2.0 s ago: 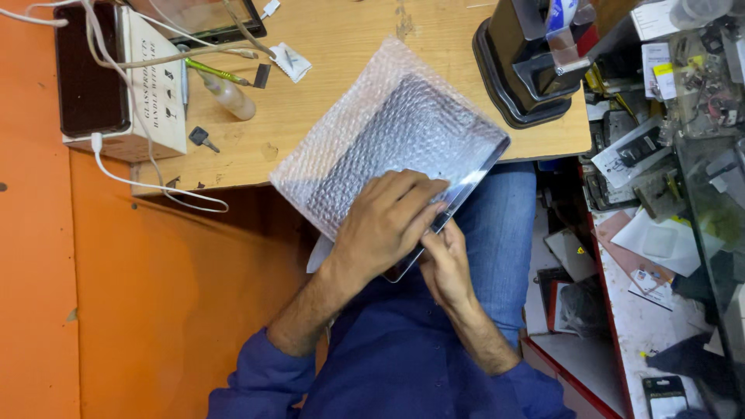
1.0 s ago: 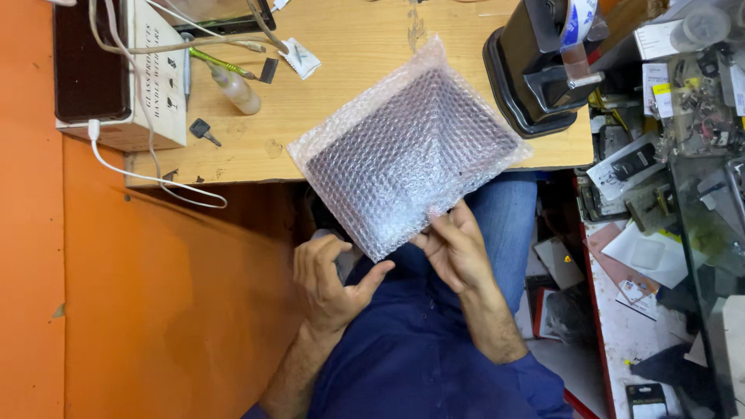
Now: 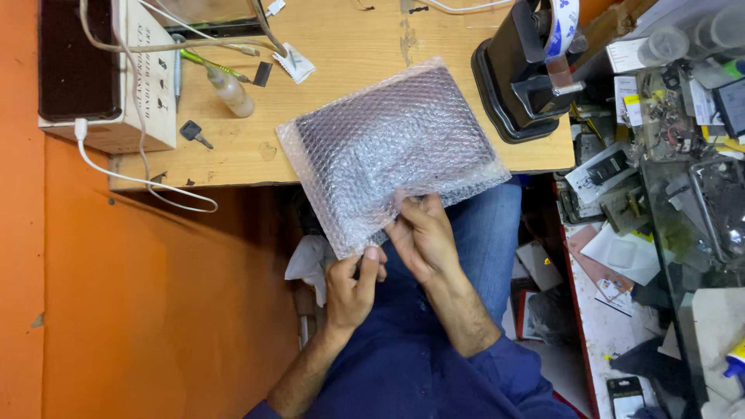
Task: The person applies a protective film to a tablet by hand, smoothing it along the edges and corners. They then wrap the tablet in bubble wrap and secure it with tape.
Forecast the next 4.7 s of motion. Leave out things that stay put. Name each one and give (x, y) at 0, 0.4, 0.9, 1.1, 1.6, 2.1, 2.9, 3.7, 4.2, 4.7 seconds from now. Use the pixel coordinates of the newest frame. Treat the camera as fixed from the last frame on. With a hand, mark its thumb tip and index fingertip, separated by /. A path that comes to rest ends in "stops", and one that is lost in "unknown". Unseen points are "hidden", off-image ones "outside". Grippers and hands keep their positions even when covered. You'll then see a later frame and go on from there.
black-screen tablet: (396, 151) (390, 143) (395, 130) (384, 131) (401, 137) (400, 111) (402, 118) stops
bubble wrap pouch: (392, 155) (391, 143) (396, 131) (382, 132) (395, 139) (393, 111) (399, 116) (396, 125) (396, 125) (402, 123)
strip of clear tape: hidden hidden hidden hidden hidden hidden hidden (570, 74) (564, 116) (481, 203)
left hand: (374, 250)/(380, 261) (362, 213)/(359, 201) (341, 242)/(336, 220) (329, 226)/(321, 193) (320, 205)/(337, 183) (330, 184)/(336, 171) (333, 147)/(325, 127) (558, 114)/(542, 86) (553, 135)/(535, 91) (453, 173)/(450, 163)
right hand: (400, 199)/(401, 171) (402, 195)/(384, 194) (400, 205)/(395, 182) (446, 200)/(456, 170) (473, 200)/(469, 186) (486, 173)/(483, 164) (489, 149)/(505, 149) (585, 69)/(584, 74) (574, 122)/(570, 121) (485, 208)/(495, 203)

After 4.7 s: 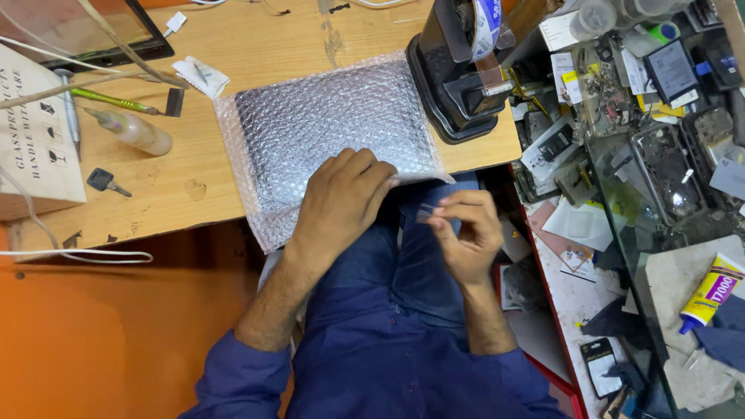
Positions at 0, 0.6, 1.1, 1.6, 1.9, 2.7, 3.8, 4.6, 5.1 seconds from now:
bubble wrap pouch: (328, 143) (322, 142) (322, 141) (320, 137) (320, 136) (331, 139) (318, 143) (311, 136) (314, 133)
strip of clear tape: (427, 213) (400, 170) (402, 161) (397, 151) (401, 154) hidden hidden hidden hidden
strip of clear tape: hidden hidden hidden hidden hidden (489, 80) (519, 140) (344, 176) (343, 161)
left hand: (394, 186)/(389, 175) (390, 167)/(379, 155) (390, 166)/(380, 155) (392, 167)/(387, 143) (389, 165)/(396, 142) (288, 188)/(279, 173) (468, 159)/(452, 109) (307, 180)/(293, 173) (343, 152)/(326, 135)
right hand: (432, 216)/(442, 208) (404, 166)/(413, 163) (404, 154)/(425, 131) (402, 141)/(425, 134) (407, 146)/(420, 139) (504, 69)/(501, 77) (516, 153)/(518, 150) (347, 174)/(351, 171) (348, 171)/(354, 160)

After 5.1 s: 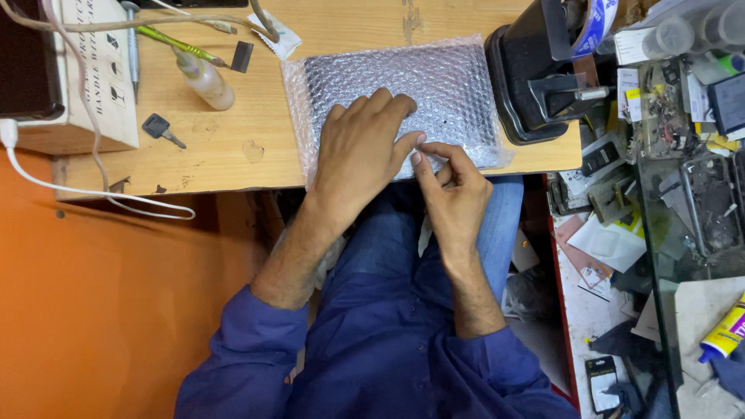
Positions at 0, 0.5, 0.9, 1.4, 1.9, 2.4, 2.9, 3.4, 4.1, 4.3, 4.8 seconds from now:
bubble wrap pouch: (393, 112) (401, 110) (402, 110) (406, 118) stops
strip of clear tape: hidden hidden hidden hidden (620, 88) (598, 131) (528, 222) (352, 171) (361, 157) (356, 150) (349, 142)
left hand: (422, 137)/(408, 117) (424, 126)/(411, 123) (421, 118)/(406, 107) (430, 144)/(442, 109) (585, 151)/(580, 105) (591, 136)/(586, 94) (377, 166)/(352, 134) (340, 160)/(322, 162) (358, 152)/(341, 133) (356, 137)/(342, 134) (335, 125)/(323, 113)
right hand: (418, 157)/(425, 147) (418, 174)/(435, 137) (407, 192)/(427, 139) (411, 199)/(442, 125) (657, 85)/(635, 87) (621, 142)/(612, 143) (519, 206)/(527, 199) (361, 173)/(362, 163) (360, 163)/(382, 124) (361, 168)/(373, 145) (340, 199)/(358, 139)

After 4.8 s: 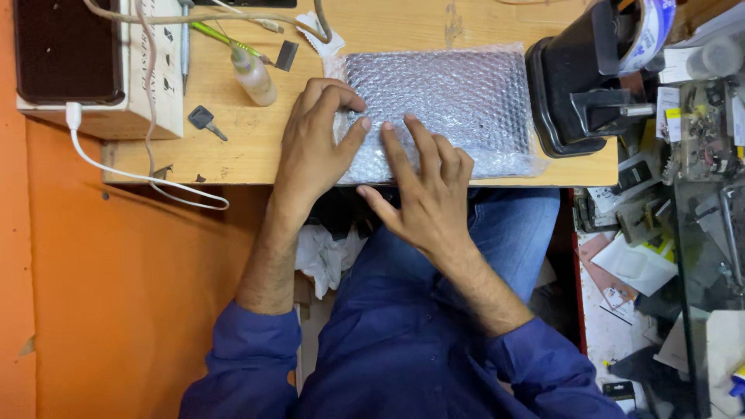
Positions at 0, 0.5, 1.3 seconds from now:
left hand: (366, 120)/(356, 107) (371, 120)/(366, 105) (370, 129)/(362, 125)
right hand: (364, 193)/(388, 135) (391, 213)/(425, 143) (539, 275)/(546, 268)

